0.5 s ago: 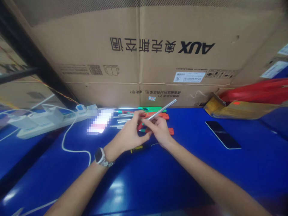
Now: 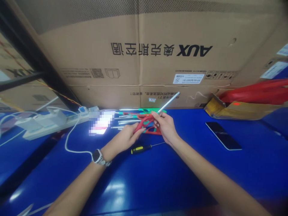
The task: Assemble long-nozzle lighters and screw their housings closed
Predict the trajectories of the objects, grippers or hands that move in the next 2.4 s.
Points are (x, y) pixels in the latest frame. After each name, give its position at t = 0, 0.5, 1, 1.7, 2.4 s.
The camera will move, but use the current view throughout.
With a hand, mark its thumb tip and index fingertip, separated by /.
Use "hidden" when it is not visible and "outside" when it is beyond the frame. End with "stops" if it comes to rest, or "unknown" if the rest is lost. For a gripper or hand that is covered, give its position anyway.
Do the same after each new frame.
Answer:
red long-nozzle lighter: (150, 120) (153, 110) (141, 138) (144, 139) (144, 139)
orange long-nozzle lighter: (144, 117) (144, 117) (144, 117) (143, 114) (151, 100)
left hand: (146, 129)/(140, 136) (118, 110)/(126, 119) (134, 124)/(129, 132) (130, 119)/(133, 113) (135, 102)/(136, 95)
right hand: (152, 111)/(157, 119) (150, 114)/(146, 114) (146, 143)/(143, 135) (150, 122)/(145, 110) (163, 111)/(160, 105)

